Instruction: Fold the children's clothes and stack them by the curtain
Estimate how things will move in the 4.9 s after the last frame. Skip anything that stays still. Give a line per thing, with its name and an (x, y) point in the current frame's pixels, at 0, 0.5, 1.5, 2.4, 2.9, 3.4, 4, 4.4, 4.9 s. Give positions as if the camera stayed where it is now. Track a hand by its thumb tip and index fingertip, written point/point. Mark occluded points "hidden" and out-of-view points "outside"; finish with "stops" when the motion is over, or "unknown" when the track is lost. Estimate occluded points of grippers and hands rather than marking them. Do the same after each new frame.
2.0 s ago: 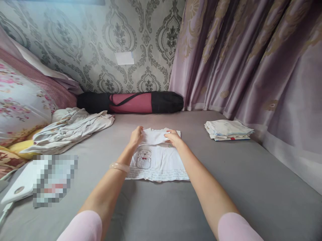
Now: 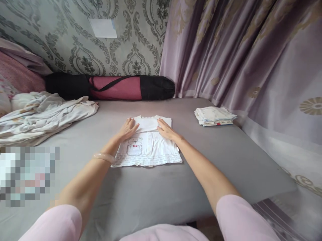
left hand: (139, 125)/(134, 120) (151, 157)/(151, 144) (149, 147)/(145, 148) (162, 151)/(159, 140) (161, 129)/(165, 127) (163, 132)/(166, 131) (163, 131)/(166, 130) (165, 134)/(166, 129) (127, 143)/(131, 139)
right hand: (158, 128)/(157, 121) (158, 159)/(154, 148) (152, 166)/(149, 163) (183, 157)/(186, 162) (156, 146)/(152, 141) (160, 182)/(152, 165) (160, 153)/(153, 142) (165, 197)/(155, 176) (133, 142)/(131, 136)

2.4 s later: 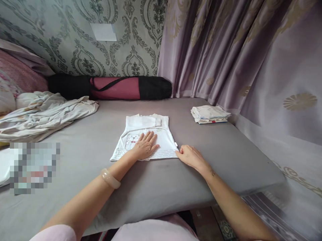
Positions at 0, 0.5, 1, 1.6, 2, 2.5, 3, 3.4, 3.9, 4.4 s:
left hand: (158, 146)/(157, 136) (158, 126)/(162, 124) (160, 128)/(163, 128) (159, 127)/(163, 127) (161, 130)/(163, 126) (126, 139)/(130, 135) (121, 142)/(119, 143) (119, 141)/(116, 144) (121, 150)/(116, 139) (112, 158)/(121, 150)
right hand: (179, 151)/(181, 156) (153, 141)/(149, 136) (156, 173)/(149, 157) (157, 147)/(150, 138) (161, 185)/(151, 167) (132, 137)/(129, 132) (124, 144)/(129, 133) (111, 163)/(118, 147) (143, 204)/(132, 209) (182, 156)/(170, 151)

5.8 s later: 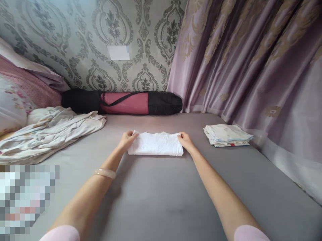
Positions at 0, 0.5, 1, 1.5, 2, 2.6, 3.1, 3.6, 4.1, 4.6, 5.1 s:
left hand: (139, 134)/(137, 136) (136, 131)/(136, 133) (131, 155)/(128, 157) (130, 153)/(128, 156) (139, 141)/(142, 141) (153, 141)/(150, 135) (140, 144)/(139, 139) (136, 142)/(137, 137) (134, 142)/(135, 137) (130, 139)/(133, 136) (124, 140)/(127, 138)
right hand: (178, 136)/(176, 135) (178, 134)/(178, 132) (179, 154)/(180, 156) (180, 154)/(183, 157) (174, 140)/(169, 138) (158, 143)/(159, 135) (167, 141)/(170, 135) (157, 137)/(159, 132) (146, 137)/(148, 131) (143, 138)/(146, 133) (129, 141)/(131, 134)

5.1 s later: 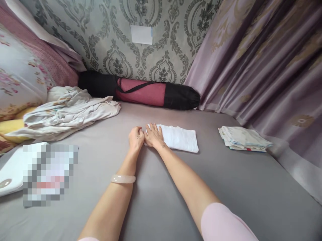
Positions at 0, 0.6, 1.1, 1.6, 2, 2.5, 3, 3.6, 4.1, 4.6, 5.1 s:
white child's shirt with bear print: (171, 138) (172, 138) (173, 138) (169, 138) (169, 138) (169, 138) (169, 138) (169, 138) (170, 138) (177, 132) (174, 157)
left hand: (140, 130)/(142, 128) (143, 131)/(147, 127) (152, 132)/(156, 127) (159, 137)/(157, 132) (158, 137)/(157, 132) (160, 134)/(159, 129) (172, 135)/(169, 128) (163, 132)/(160, 126) (156, 129)/(156, 127) (164, 124)/(162, 120) (145, 164)/(155, 161)
right hand: (145, 132)/(146, 126) (152, 132)/(154, 126) (158, 129)/(158, 124) (167, 133)/(170, 127) (179, 135)/(183, 130) (188, 135)/(191, 130) (176, 137)/(176, 129) (183, 137)/(184, 131) (187, 135)/(185, 131) (201, 131)/(199, 127) (206, 167)/(194, 165)

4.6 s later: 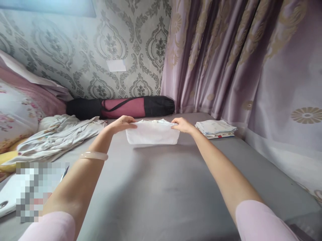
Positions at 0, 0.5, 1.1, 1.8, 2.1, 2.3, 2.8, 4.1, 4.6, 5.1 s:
white child's shirt with bear print: (152, 133) (153, 154) (153, 155) (154, 155) stops
left hand: (138, 127)/(138, 125) (128, 164)/(138, 160) (138, 150)/(145, 146) (152, 150)/(149, 144) (144, 153)/(141, 146) (136, 157)/(134, 148) (129, 158)/(130, 152) (120, 159)/(126, 156) (121, 158)/(124, 151) (132, 161)/(135, 154)
right hand: (172, 128)/(171, 126) (180, 156)/(171, 157) (169, 148)/(163, 143) (157, 149)/(158, 142) (166, 148)/(167, 142) (171, 147)/(173, 141) (149, 152)/(148, 146) (123, 155)/(129, 146) (128, 150)/(131, 143) (142, 150)/(144, 144)

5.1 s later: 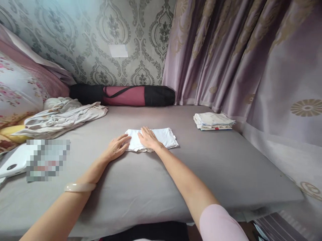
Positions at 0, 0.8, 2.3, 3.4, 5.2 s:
left hand: (129, 143)/(132, 137) (127, 144)/(131, 138) (133, 129)/(130, 131) (145, 139)/(146, 133) unknown
right hand: (139, 133)/(141, 129) (176, 128)/(172, 126) (167, 130)/(168, 130) (147, 138)/(148, 131) (184, 140)/(185, 136)

